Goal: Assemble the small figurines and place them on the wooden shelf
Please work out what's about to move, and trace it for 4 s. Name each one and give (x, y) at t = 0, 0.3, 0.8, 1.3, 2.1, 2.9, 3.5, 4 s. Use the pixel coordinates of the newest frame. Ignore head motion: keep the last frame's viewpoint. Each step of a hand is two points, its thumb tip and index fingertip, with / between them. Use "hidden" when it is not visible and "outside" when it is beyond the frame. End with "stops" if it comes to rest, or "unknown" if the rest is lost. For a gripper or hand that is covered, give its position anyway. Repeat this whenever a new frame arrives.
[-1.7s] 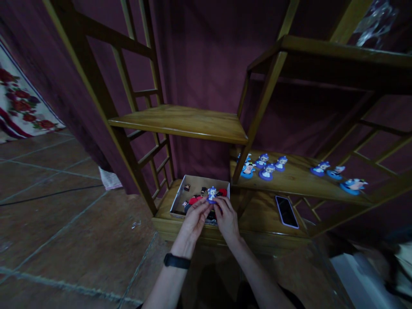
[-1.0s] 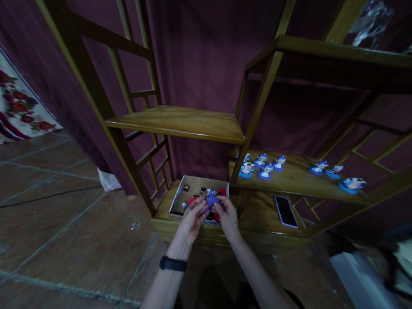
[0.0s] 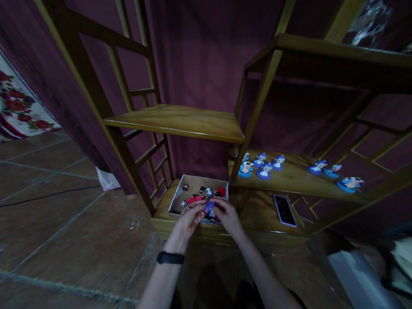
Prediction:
left hand: (206, 206)/(205, 202) (207, 205)/(207, 205) (211, 210)/(211, 207) (212, 211)/(212, 209) (208, 204)/(207, 201) stops
right hand: (215, 208)/(211, 202) (214, 208)/(213, 205) (214, 209)/(213, 206) (214, 211)/(214, 209) (213, 207)/(213, 210) (216, 206)/(216, 204) stops

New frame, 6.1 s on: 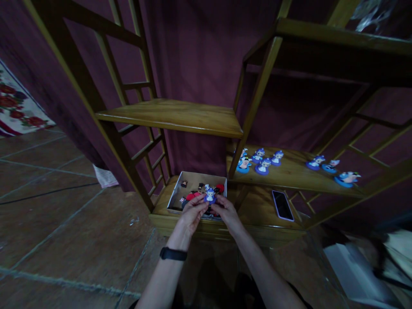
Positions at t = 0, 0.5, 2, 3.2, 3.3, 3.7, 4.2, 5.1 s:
right hand: (211, 205)/(211, 195) (212, 205)/(211, 197) (216, 203)/(209, 197) (213, 207)/(206, 199) (213, 207)/(205, 200) (212, 207)/(204, 201) (216, 202)/(209, 197) (215, 200)/(214, 196)

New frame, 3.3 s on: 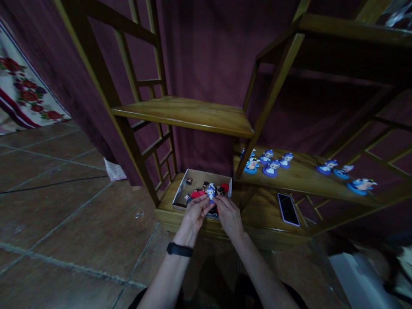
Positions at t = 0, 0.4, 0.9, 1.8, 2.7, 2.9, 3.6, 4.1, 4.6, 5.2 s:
purple and white figurine on a round purple base: (211, 193) (210, 193) (213, 191) (215, 192) (213, 201) (213, 204) (213, 207) (213, 206) (213, 205) (211, 202)
right hand: (218, 206)/(211, 199) (218, 205)/(210, 199) (221, 201)/(215, 196) (221, 199)/(219, 195) (218, 204)/(215, 197) (218, 204)/(215, 198) (218, 203)/(217, 203) (219, 202)/(217, 203) (218, 204)/(217, 204) (215, 210)/(215, 201)

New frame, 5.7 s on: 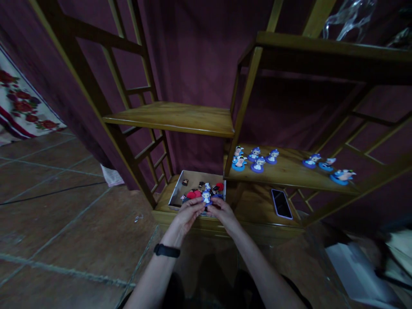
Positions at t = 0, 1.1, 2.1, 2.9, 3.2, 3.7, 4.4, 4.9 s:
purple and white figurine on a round purple base: (207, 197) (301, 183) (293, 156) (293, 155) (293, 155) (290, 155) (285, 165) (281, 168)
left hand: (206, 205)/(205, 199) (223, 207)/(221, 199) (216, 202)/(216, 196) (211, 200)/(211, 195) (206, 200)/(206, 194) (203, 199)/(205, 192) stops
right hand: (209, 206)/(209, 200) (298, 187)/(296, 181) (293, 157)/(294, 150) (304, 159)/(303, 152) (308, 171)/(304, 165) (291, 155)/(287, 151) (287, 165)/(280, 158) (284, 167)/(276, 160)

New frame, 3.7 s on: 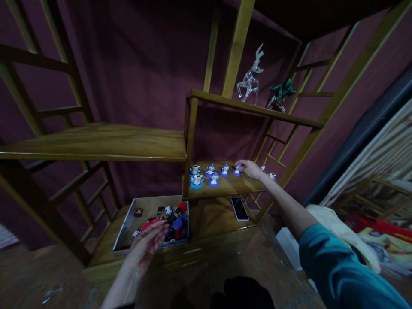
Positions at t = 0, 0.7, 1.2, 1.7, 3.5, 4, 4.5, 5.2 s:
purple and white figurine on a round purple base: (238, 169) (234, 178) (232, 181) stops
left hand: (162, 230)/(164, 221) (162, 230)/(163, 222) (161, 230)/(163, 222) (158, 230)/(159, 222) (172, 242)/(174, 238) (164, 250)/(169, 246) (175, 251)/(180, 245) (166, 240)/(167, 240)
right hand: (238, 169)/(235, 166) (235, 178)/(230, 173) (233, 180)/(227, 175) (233, 205)/(228, 199) (181, 234)/(179, 235) unknown

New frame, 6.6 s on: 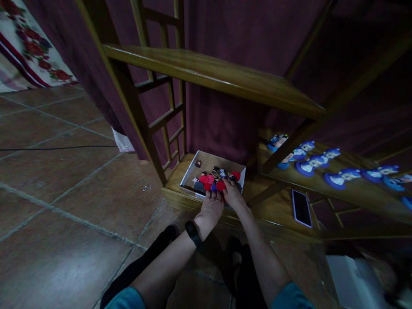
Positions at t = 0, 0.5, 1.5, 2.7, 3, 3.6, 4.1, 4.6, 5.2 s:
round purple base: (214, 187) (214, 187) (214, 187) (214, 187) (214, 187) hidden hidden (218, 176) (218, 178)
left hand: (219, 202)/(222, 199) (221, 205)/(222, 199) (208, 199)/(215, 193) (201, 190)/(203, 186) unknown
right hand: (225, 190)/(223, 179) (226, 192)/(224, 190) (233, 190)/(227, 178) (226, 187)/(224, 184) (228, 182)/(227, 179) (229, 177)/(231, 174) (232, 178)/(234, 173) (228, 179)/(230, 172) (227, 179)/(228, 172)

